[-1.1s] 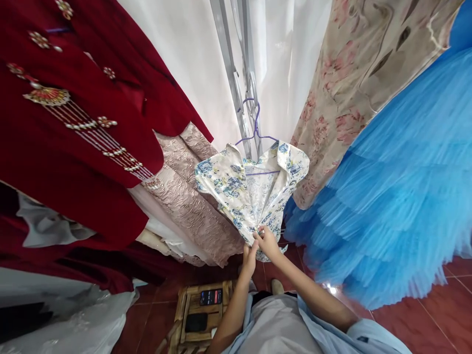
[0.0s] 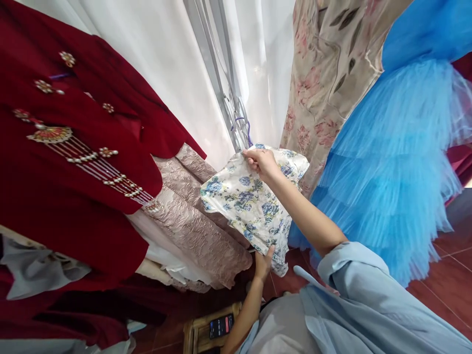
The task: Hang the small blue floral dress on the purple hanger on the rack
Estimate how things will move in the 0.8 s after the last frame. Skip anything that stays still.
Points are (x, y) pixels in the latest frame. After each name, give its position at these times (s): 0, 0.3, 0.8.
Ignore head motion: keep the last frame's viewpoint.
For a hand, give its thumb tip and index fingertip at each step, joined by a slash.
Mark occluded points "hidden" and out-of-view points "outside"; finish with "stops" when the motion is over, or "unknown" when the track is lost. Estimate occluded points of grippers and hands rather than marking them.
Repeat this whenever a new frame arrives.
small blue floral dress: (254, 202) (257, 206) (266, 201)
left hand: (272, 247)/(268, 242) (221, 210)/(208, 203) (264, 167)/(264, 170)
right hand: (241, 152)/(249, 158) (249, 165)/(254, 170) (259, 178)/(263, 183)

